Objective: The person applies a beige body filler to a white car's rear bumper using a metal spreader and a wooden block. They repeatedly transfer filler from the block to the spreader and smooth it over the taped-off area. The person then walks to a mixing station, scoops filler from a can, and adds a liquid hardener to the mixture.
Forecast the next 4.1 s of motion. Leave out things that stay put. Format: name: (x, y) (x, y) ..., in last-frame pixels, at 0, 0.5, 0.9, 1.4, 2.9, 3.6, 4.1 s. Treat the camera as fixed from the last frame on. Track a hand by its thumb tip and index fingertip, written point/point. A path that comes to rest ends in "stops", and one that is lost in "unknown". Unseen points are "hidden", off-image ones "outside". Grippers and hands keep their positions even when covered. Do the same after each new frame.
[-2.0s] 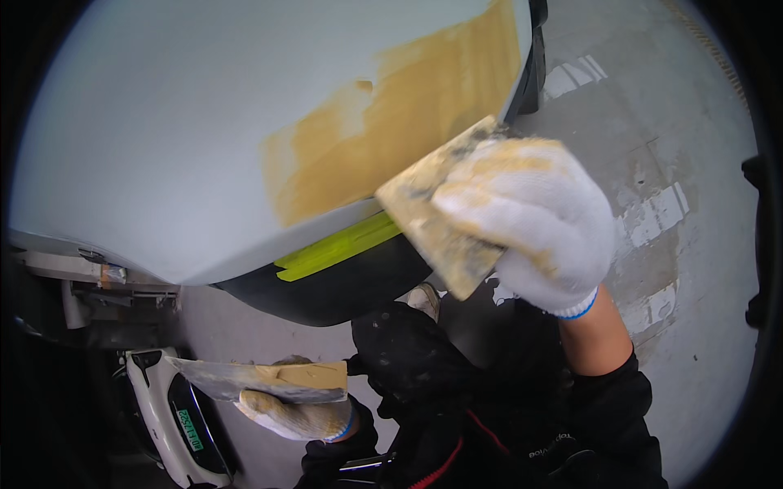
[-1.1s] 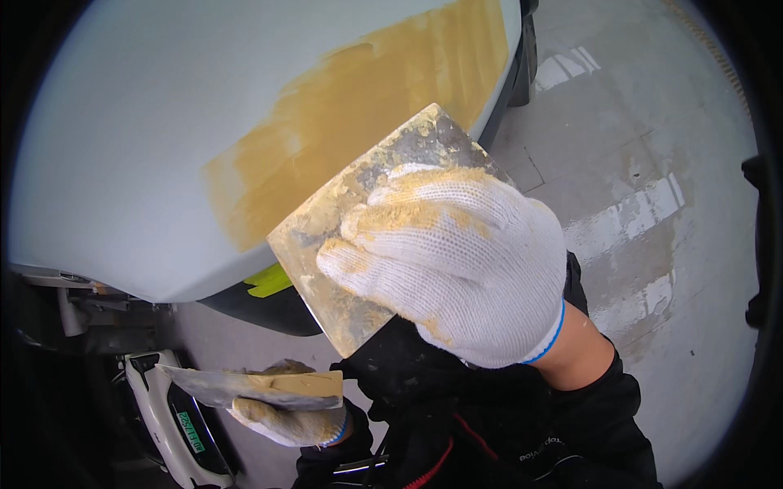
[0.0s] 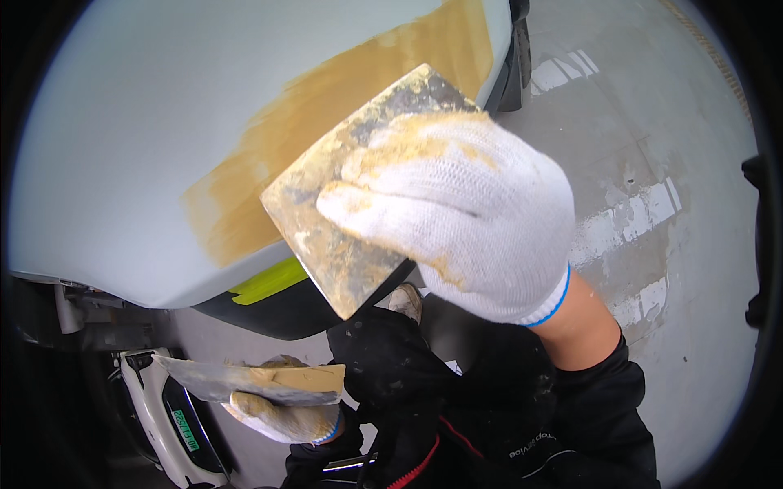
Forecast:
square filler-crusted metal spreader: (382, 189) (430, 223) (406, 112) (366, 174) (377, 153) (406, 202) (389, 49)
wide metal scraper with beige filler: (254, 381) (256, 384) (263, 381) (253, 377) (262, 378) (266, 370) (243, 387)
left hand: (229, 400)/(233, 367) (235, 403)/(232, 372) (239, 399)/(239, 372) (224, 391)/(228, 365) (233, 393)/(232, 365) (240, 385)/(244, 358) (204, 404)/(207, 376)
right hand: (401, 218)/(335, 204) (433, 255)/(395, 245) (445, 123)/(401, 96) (404, 200)/(333, 186) (391, 172)/(355, 163) (403, 240)/(383, 226) (433, 44)/(388, 7)

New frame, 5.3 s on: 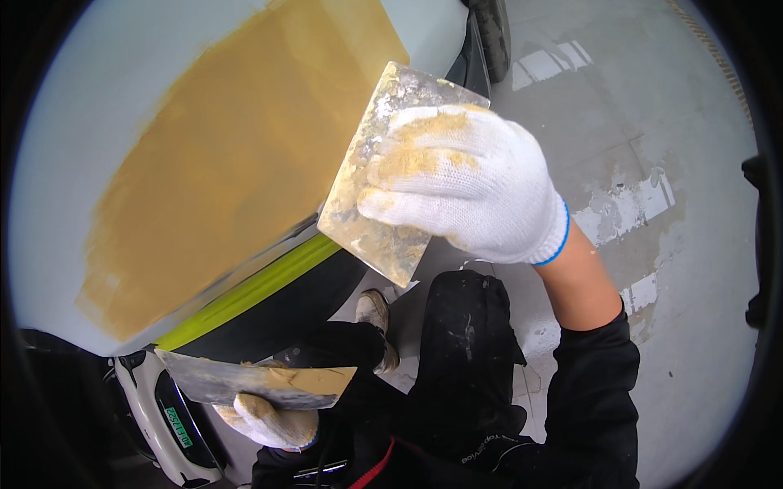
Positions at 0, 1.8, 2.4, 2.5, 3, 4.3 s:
square filler-crusted metal spreader: (401, 171) (351, 104) (441, 392) (408, 383) (407, 416) (360, 408)
wide metal scraper with beige filler: (257, 383) (246, 384) (290, 363) (280, 386) (284, 387) (292, 465)
left hand: (224, 398)/(229, 376) (220, 402)/(210, 367) (258, 380)/(252, 343) (254, 387)/(246, 349) (278, 401)/(250, 364) (281, 468)/(266, 435)
right hand: (410, 200)/(373, 195) (393, 97)/(322, 102) (395, 391)/(386, 384) (395, 388)/(378, 381) (426, 426)/(380, 438) (366, 409)/(349, 391)

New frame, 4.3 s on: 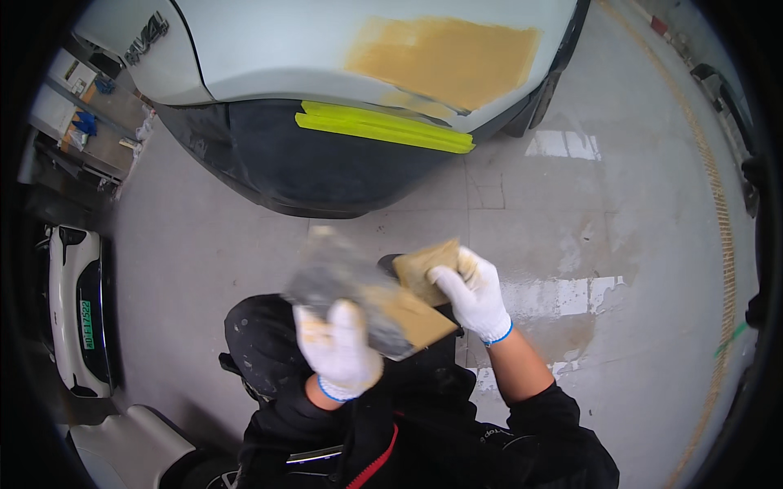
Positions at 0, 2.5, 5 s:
square filler-crusted metal spreader: (428, 271) (358, 136) (380, 149)
right hand: (435, 271)/(423, 255) (314, 167)/(302, 130) (342, 176)/(336, 148)

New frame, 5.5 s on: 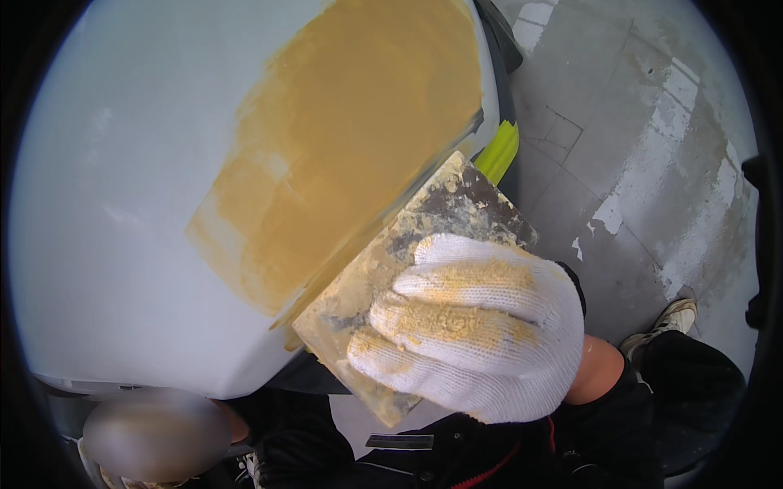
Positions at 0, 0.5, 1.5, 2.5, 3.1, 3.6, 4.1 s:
square filler-crusted metal spreader: (416, 287) (456, 261) (596, 169) (466, 235) (473, 208) (482, 229) (464, 220)
right hand: (405, 357)/(363, 356) (457, 326)/(410, 323) (564, 211)/(563, 177) (468, 297)/(435, 294) (475, 272)/(438, 249) (484, 287)/(456, 276) (461, 296)/(422, 278)

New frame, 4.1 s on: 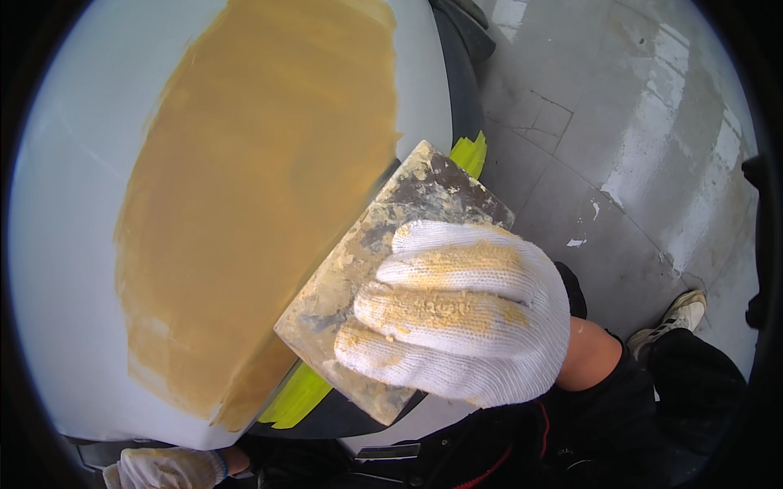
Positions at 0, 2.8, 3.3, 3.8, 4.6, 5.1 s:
square filler-crusted metal spreader: (398, 281) (418, 229) (438, 200) (404, 203) (434, 148) (441, 185)
right hand: (400, 358)/(345, 355) (392, 292)/(363, 292) (412, 258)/(380, 256) (390, 274)/(349, 269) (464, 171)/(414, 141) (434, 240)/(409, 222)

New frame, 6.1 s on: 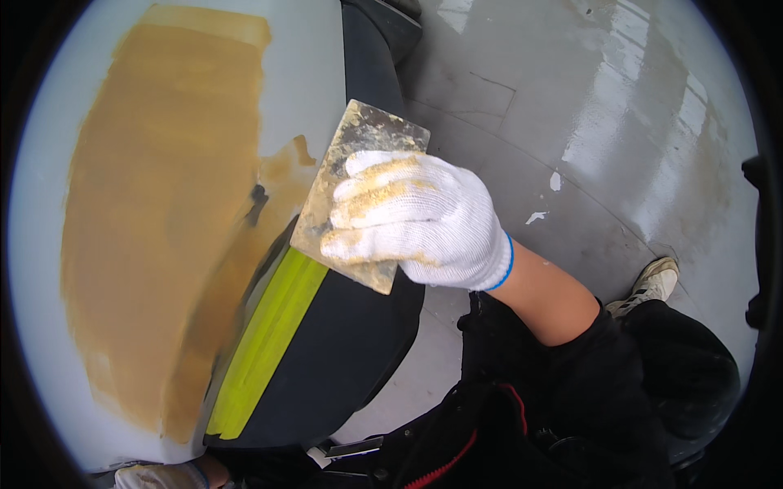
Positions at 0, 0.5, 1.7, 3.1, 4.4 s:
square filler-crusted metal spreader: (361, 196) (604, 169) (401, 217) (507, 254) (400, 212)
wide metal scraper with beige filler: hidden outside (411, 428) (396, 399) (404, 460)
right hand: (356, 249)/(328, 245) (607, 213)/(621, 127) (429, 258)/(361, 270) (530, 323)/(506, 355) (400, 264)/(362, 264)

